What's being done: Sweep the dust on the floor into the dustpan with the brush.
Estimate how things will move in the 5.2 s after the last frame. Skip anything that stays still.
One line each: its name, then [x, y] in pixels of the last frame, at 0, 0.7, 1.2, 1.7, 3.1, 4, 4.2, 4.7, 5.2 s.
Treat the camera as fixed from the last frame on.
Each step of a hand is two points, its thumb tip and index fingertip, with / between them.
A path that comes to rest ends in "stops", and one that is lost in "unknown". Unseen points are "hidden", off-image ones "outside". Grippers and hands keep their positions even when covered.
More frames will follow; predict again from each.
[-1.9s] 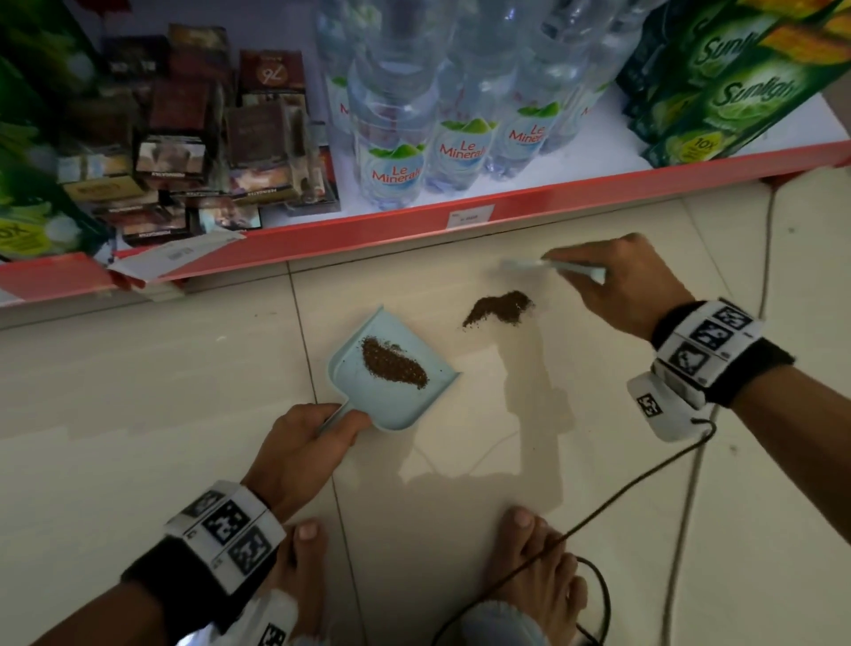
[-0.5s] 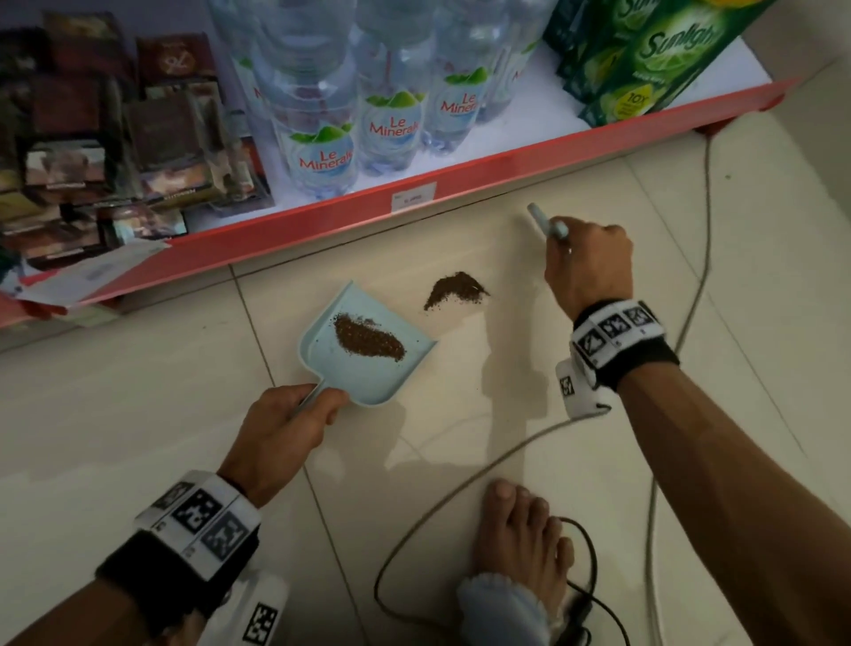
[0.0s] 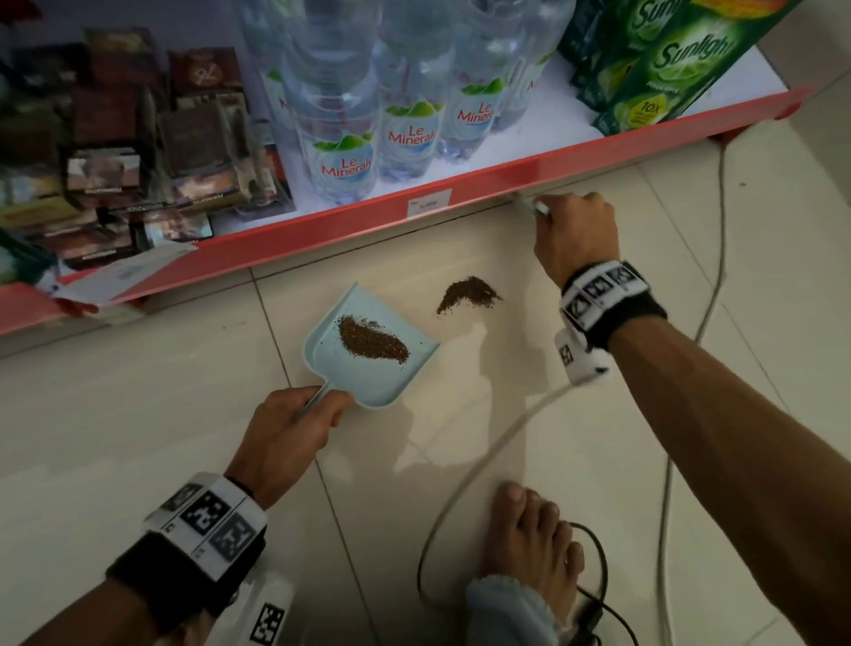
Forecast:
light blue dustpan: [367, 350] [362, 347] [346, 338] [325, 340] [330, 351] [300, 384] [293, 394] [272, 409] [280, 407]
small light blue hand brush: [531, 204] [440, 228] [447, 229] [477, 218] [396, 255] [335, 264] [298, 282] [307, 278] [443, 299]
left hand: [350, 396]/[329, 429] [342, 393]/[323, 428] [329, 386]/[312, 422] [311, 388]/[297, 423] [312, 402]/[299, 437] [283, 439]/[265, 478] [276, 450]/[260, 488] [257, 464]/[240, 505] [264, 458]/[246, 503]
right hand: [547, 218]/[537, 221] [458, 225]/[439, 220] [471, 225]/[438, 213] [490, 216]/[468, 206] [430, 262]/[396, 253] [363, 262]/[333, 252] [355, 289]/[305, 279] [340, 273]/[306, 268] [488, 299]/[446, 292]

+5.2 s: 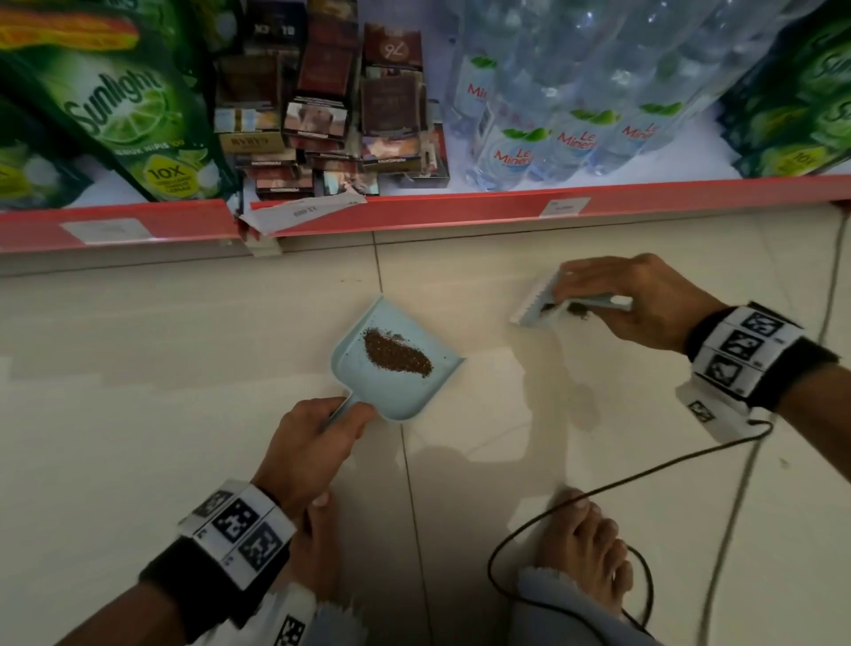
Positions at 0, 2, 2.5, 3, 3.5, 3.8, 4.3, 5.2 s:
light blue dustpan: [392, 362] [521, 296] [517, 311] [513, 328] [517, 337] [521, 343] [546, 345] [548, 343]
small light blue hand brush: [552, 300] [646, 229] [639, 265] [609, 308] [616, 303] [659, 295] [624, 310] [601, 331]
left hand: [370, 405]/[349, 440] [493, 326]/[475, 360] unknown
right hand: [596, 309]/[559, 294] [668, 246]/[639, 223] [670, 281]/[642, 271] [645, 323]/[610, 311] [633, 318]/[620, 321] [686, 290]/[678, 287] [627, 317]/[623, 307] [628, 323]/[615, 316]

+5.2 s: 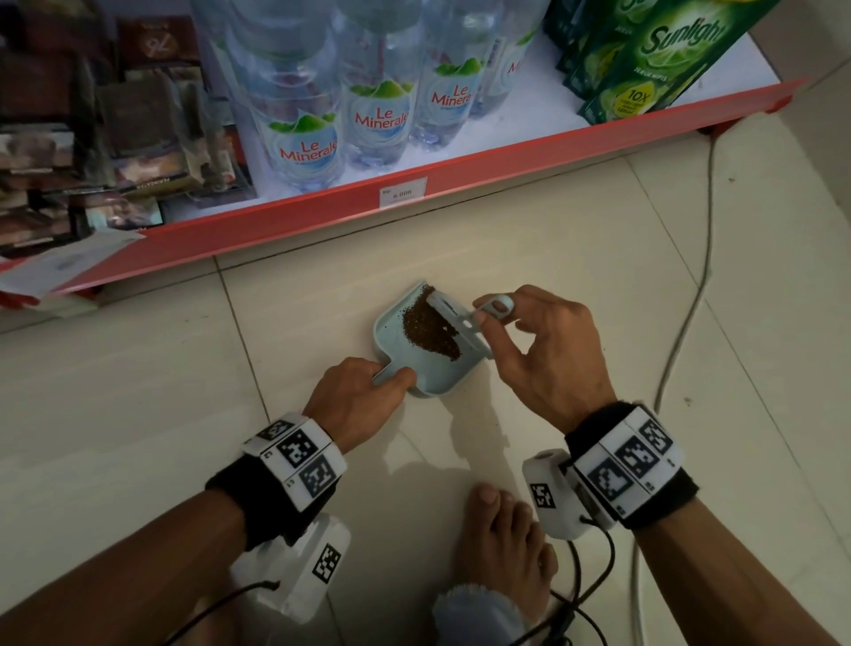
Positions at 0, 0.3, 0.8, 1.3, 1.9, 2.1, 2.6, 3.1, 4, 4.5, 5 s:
light blue dustpan: [425, 341] [425, 341] [397, 354] [384, 369] [371, 371] [372, 371] [359, 376] [357, 383] [378, 375] stops
small light blue hand brush: [464, 321] [463, 321] [451, 260] [485, 286] [482, 216] [439, 231] [488, 276] [479, 303] [509, 259] [479, 315] [486, 321]
left hand: [409, 368]/[387, 399] [408, 370]/[384, 397] [378, 385]/[354, 418] [363, 404]/[340, 435] [347, 408]/[328, 438] [349, 408]/[328, 438] [334, 418]/[309, 448] [331, 428]/[305, 457] [350, 416]/[324, 444] stops
right hand: [486, 308]/[477, 301] [481, 321]/[473, 318] [479, 266]/[466, 252] [523, 287]/[506, 274] [509, 225]/[495, 212] [462, 239]/[445, 227] [518, 277]/[504, 264] [518, 291]/[509, 281] [543, 241]/[531, 234] [504, 324]/[488, 308] [540, 330]/[504, 320]

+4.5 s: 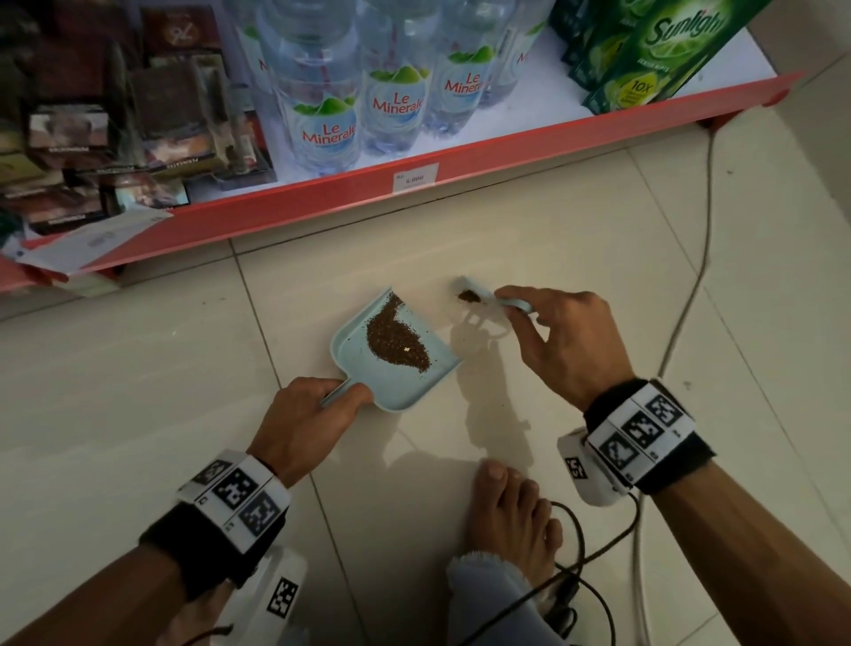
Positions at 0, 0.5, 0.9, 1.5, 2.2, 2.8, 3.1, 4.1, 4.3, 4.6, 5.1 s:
light blue dustpan: [391, 352] [388, 355] [417, 349] [432, 347] [445, 338] [438, 342] [434, 343] [424, 351] [419, 353] stops
small light blue hand brush: [488, 296] [493, 304] [526, 263] [533, 278] [509, 297] [474, 321] [490, 310] [462, 328] [489, 280] [467, 323] [454, 325]
left hand: [367, 390]/[340, 418] [365, 392]/[339, 420] [393, 383]/[366, 410] [413, 378]/[392, 404] [429, 367]/[408, 395] [421, 372]/[398, 395] [418, 374]/[396, 398] [403, 384]/[377, 403] [402, 383]/[377, 406] [399, 387]/[373, 409] [395, 388]/[367, 410]
right hand: [512, 304]/[497, 289] [546, 312]/[512, 302] [558, 276]/[542, 260] [556, 283]/[545, 273] [525, 300]/[518, 297] [497, 322]/[488, 312] [510, 314]/[497, 307] [477, 311]/[472, 302] [506, 282]/[500, 276] [486, 309]/[482, 302] [475, 315]/[467, 310]

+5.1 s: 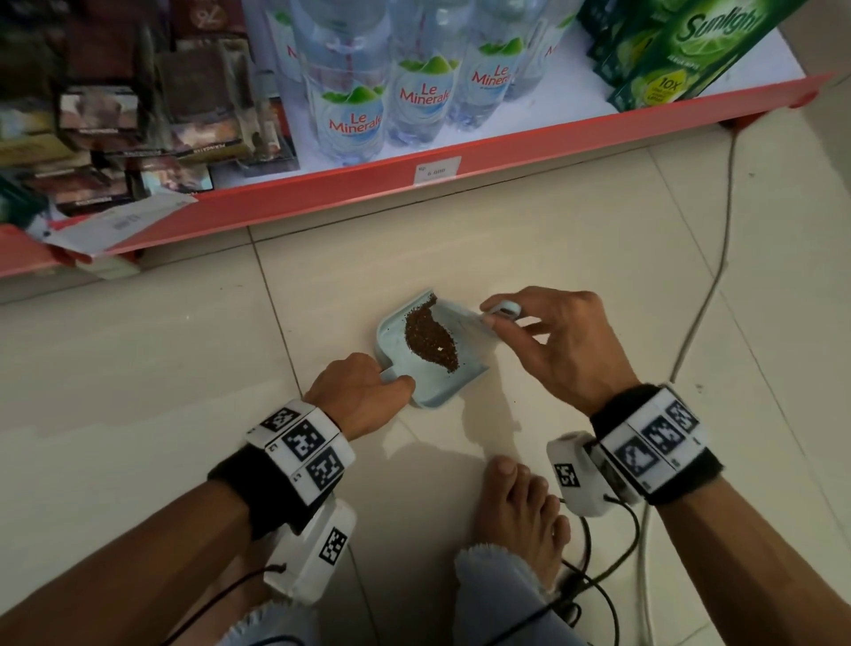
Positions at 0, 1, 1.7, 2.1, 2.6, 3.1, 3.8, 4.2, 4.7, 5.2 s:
light blue dustpan: [429, 350] [419, 351] [422, 357] [427, 360] [376, 382] [398, 383] [388, 389] [386, 387] [399, 387] [430, 383]
small light blue hand brush: [472, 320] [484, 299] [495, 326] [493, 265] [485, 344] [482, 333] [501, 359] [497, 311] [509, 324] [508, 337]
left hand: [409, 381]/[381, 402] [396, 383]/[373, 406] [402, 386]/[375, 409] [401, 389]/[372, 417] [347, 418]/[315, 446] [367, 416]/[334, 440] [357, 422]/[326, 447] [355, 421]/[324, 443] [368, 419]/[332, 448] [411, 415]/[384, 437]
right hand: [493, 311]/[485, 305] [509, 301]/[501, 293] [507, 333]/[497, 326] [513, 270]/[504, 259] [514, 359]/[497, 347] [510, 349]/[493, 338] [520, 329]/[512, 326] [520, 281]/[517, 278] [550, 300]/[542, 298] [525, 333]/[511, 325]

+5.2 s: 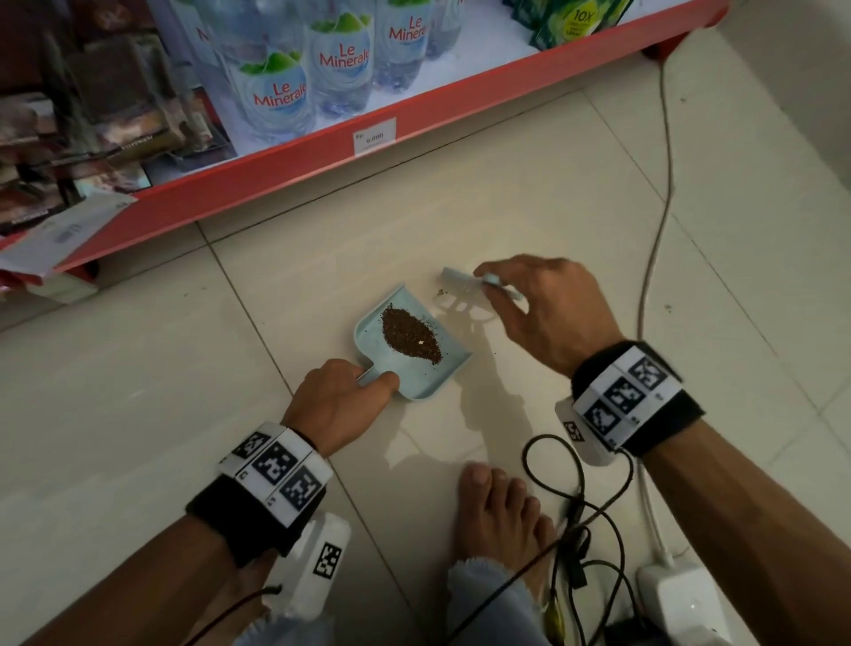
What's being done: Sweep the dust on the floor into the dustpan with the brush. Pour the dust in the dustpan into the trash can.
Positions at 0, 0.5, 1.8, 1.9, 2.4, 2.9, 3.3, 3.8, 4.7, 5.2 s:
light blue dustpan: [408, 345] [409, 344] [398, 354] [398, 356] [397, 356] [394, 358] [390, 357] [215, 363] outside hidden
small light blue hand brush: [472, 284] [478, 281] [444, 309] [456, 290] [431, 325] [443, 295] [407, 322] [198, 305] outside hidden
left hand: [395, 378]/[373, 405] [396, 376]/[371, 401] [383, 387]/[357, 411] [384, 388]/[356, 414] [381, 389]/[353, 415] [377, 389]/[353, 415] [371, 388]/[352, 420] [211, 425]/[197, 478] outside unknown
right hand: [487, 275]/[474, 273] [500, 278]/[489, 275] [469, 289]/[459, 286] [477, 283]/[467, 279] [453, 301]/[444, 300] [464, 288]/[453, 281] [424, 319]/[415, 307] [217, 278]/[201, 271] outside unknown

